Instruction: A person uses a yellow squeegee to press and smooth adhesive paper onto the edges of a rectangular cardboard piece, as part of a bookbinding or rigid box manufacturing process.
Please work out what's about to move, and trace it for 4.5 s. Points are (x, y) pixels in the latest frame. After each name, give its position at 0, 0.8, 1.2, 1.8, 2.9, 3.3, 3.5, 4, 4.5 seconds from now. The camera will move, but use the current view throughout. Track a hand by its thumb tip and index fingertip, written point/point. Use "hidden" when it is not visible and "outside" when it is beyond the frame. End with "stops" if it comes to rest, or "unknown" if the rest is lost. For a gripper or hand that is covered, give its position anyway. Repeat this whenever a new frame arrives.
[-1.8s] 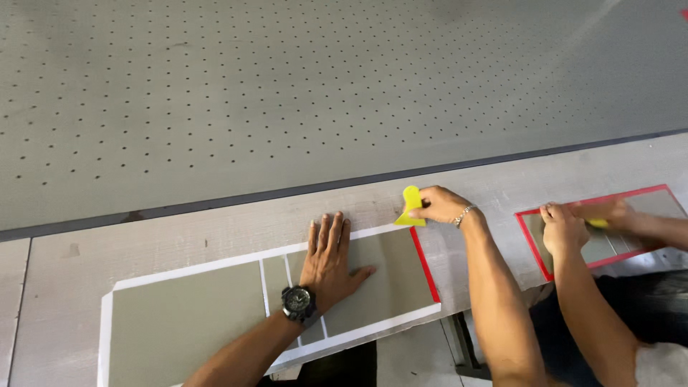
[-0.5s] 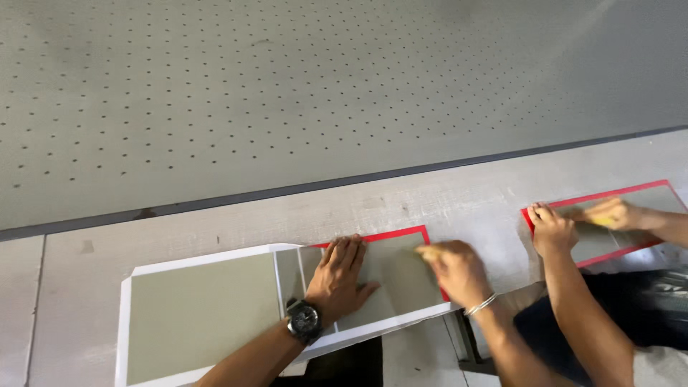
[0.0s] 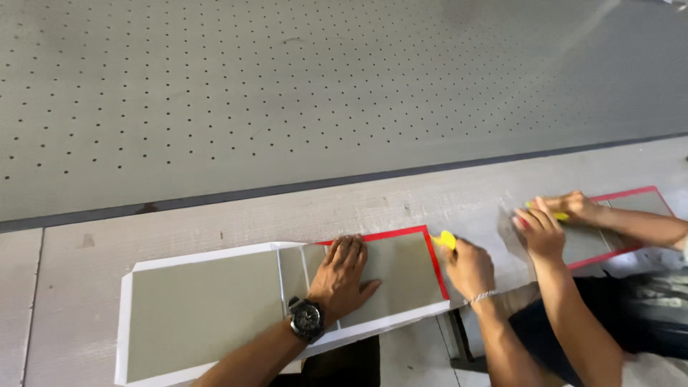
yellow squeegee: (444, 241) (393, 234) (350, 239) (409, 218) (315, 258) (360, 233) (339, 235) (279, 237) (244, 293)
gray cardboard with red paper cover: (290, 304) (313, 291) (308, 297) (315, 298) (333, 284) (334, 284) (335, 285) (321, 288) (319, 289)
left hand: (380, 288)/(366, 249) (360, 277)/(356, 239) (339, 289)/(323, 252) (332, 303)/(319, 260) (305, 290)/(285, 255) (295, 305)/(280, 264) (296, 305)/(278, 268) (233, 301)/(214, 262) (231, 299)/(212, 270)
right hand: (447, 254)/(456, 260) (390, 244)/(398, 249) (362, 250)/(347, 244) (416, 234)/(416, 234) (330, 267)/(312, 262) (361, 243)/(365, 237) (348, 252)/(346, 245) (280, 248)/(275, 243) (258, 297)/(236, 297)

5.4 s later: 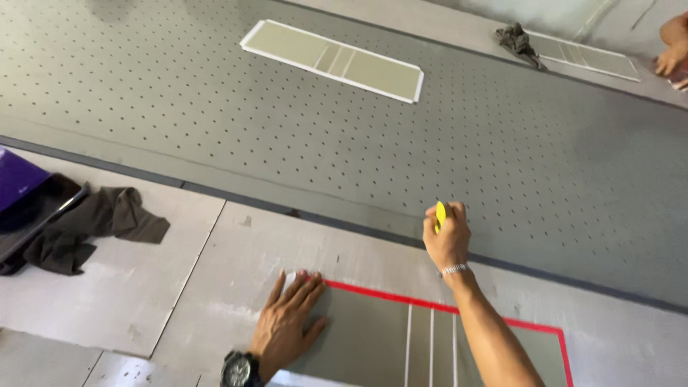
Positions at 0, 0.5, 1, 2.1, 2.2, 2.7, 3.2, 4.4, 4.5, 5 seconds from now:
yellow squeegee: (440, 214) (402, 103) (402, 132) (518, 240) (493, 237) (473, 254) (501, 257) (218, 268) (215, 277) (268, 258)
gray cardboard with red paper cover: (421, 347) (301, 288) hidden (420, 334) stops
gray cardboard with white paper flaps: (333, 60) (350, 43) (363, 69) (465, 195) (442, 189) (395, 222) (420, 230) (54, 250) (57, 244) (97, 243)
left hand: (327, 326)/(326, 288) (317, 289)/(325, 274) unknown
right hand: (437, 226)/(431, 219) (407, 109)/(404, 90) (411, 136)/(405, 132) (519, 256)/(518, 240) (498, 253)/(495, 233) (483, 269)/(467, 247) (510, 273)/(495, 249) (241, 272)/(215, 264) (236, 280)/(213, 270) (285, 268)/(258, 254)

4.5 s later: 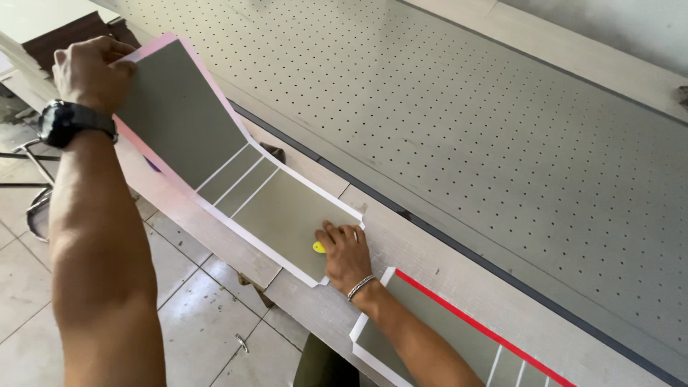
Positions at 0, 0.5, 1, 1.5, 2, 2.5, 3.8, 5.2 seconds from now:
yellow squeegee: (319, 247) (369, 248) (579, 357) outside outside outside outside outside
gray cardboard with red paper cover: (482, 360) (482, 360) (482, 360) (503, 385) (563, 335) (490, 363) (481, 350) (476, 352)
gray cardboard with white paper flaps: (238, 181) (258, 189) (368, 243) stops
left hand: (130, 62)/(139, 48) (199, 119)/(180, 76) (413, 253)/(418, 223) outside/(572, 370) (522, 279)/(514, 282) outside outside outside
right hand: (335, 256)/(320, 241) (381, 262)/(362, 241) (578, 356)/(569, 334) outside outside outside outside outside

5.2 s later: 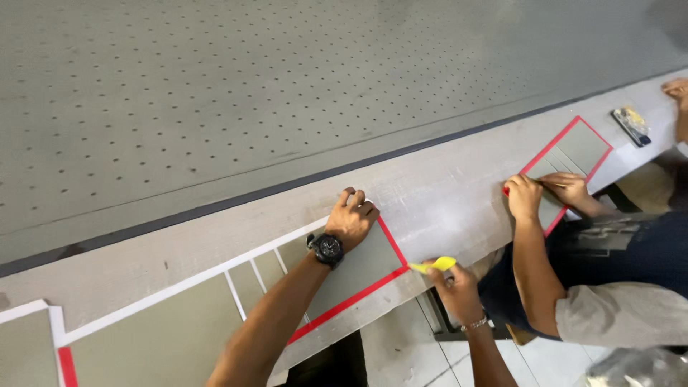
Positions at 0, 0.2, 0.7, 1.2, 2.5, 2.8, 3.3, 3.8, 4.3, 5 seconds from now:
yellow squeegee: (433, 266) (400, 231) (362, 183) (378, 180) (368, 212) (369, 216) (350, 260) (331, 233) (276, 253) (259, 278)
gray cardboard with red paper cover: (256, 301) (253, 309) (255, 306) (257, 298) (287, 290) (284, 291) (267, 298) (266, 283) (250, 292) (230, 292)
left hand: (377, 215)/(376, 218) (346, 225)/(350, 209) (340, 266)/(304, 230) (344, 260)/(309, 223) (358, 263)/(338, 231) (355, 264)/(335, 241) (318, 278)/(304, 239) (260, 288)/(234, 253) (242, 291)/(223, 264) (214, 314)/(193, 276)
right hand: (429, 278)/(428, 274) (393, 243)/(397, 237) (363, 206)/(366, 196) (378, 194)/(376, 184) (378, 221)/(362, 215) (379, 223)/(362, 218) (362, 264)/(344, 259) (334, 238)/(320, 231) (287, 268)/(268, 263) (271, 286)/(251, 279)

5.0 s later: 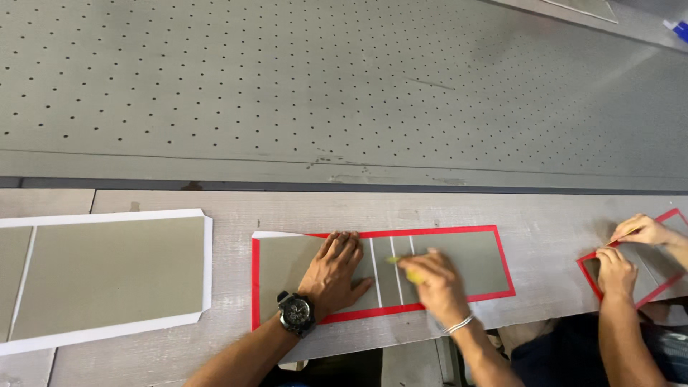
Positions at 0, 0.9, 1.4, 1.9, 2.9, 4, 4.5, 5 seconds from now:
yellow squeegee: (406, 269) (394, 236) (339, 269) (299, 282) (388, 227) hidden (320, 142) (410, 189)
gray cardboard with red paper cover: (385, 273) (400, 287) (370, 302) (314, 311) (330, 328) hidden (292, 71) (358, 71)
gray cardboard with white paper flaps: (48, 279) (48, 279) (48, 279) (48, 279) (48, 279) outside (120, 263) (269, 255)
left hand: (374, 286)/(363, 250) (332, 274)/(318, 229) (316, 276)/(298, 245) (260, 280)/(267, 253) (259, 268)/(252, 254) (153, 287)/(104, 265) (258, 279)/(216, 245) (352, 274)/(347, 245)
right hand: (412, 279)/(403, 268) (393, 244)/(386, 238) (363, 284)/(328, 269) (323, 287)/(289, 281) (386, 233)/(389, 222) unknown

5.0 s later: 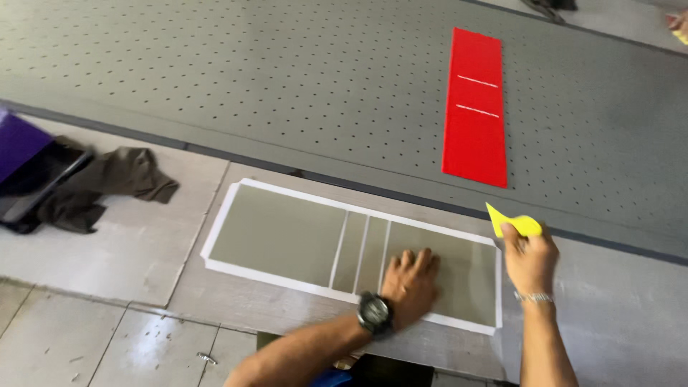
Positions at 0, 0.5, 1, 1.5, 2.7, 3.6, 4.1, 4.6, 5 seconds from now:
yellow squeegee: (512, 224) (543, 366) (536, 328) (497, 273) (521, 256) (534, 248) (490, 256) (542, 268) (440, 250)
gray cardboard with white paper flaps: (360, 254) (361, 261) (367, 265) (367, 261) (367, 265) (359, 274) (348, 271) (364, 272) (362, 274)
left hand: (436, 292)/(435, 263) (388, 272)/(396, 236) (494, 280)/(528, 263) (505, 272)/(519, 272) (502, 248)/(514, 251) (455, 266)/(458, 237) (449, 284)/(437, 257) (445, 299)/(449, 257) (439, 294)/(447, 258)
right hand: (508, 233)/(513, 232) (545, 367)/(545, 363) (528, 323)/(532, 325) (497, 293)/(498, 286) (514, 267)/(511, 261) (525, 257)/(531, 255) (482, 269)/(474, 260) (537, 284)/(537, 275) (445, 263)/(441, 251)

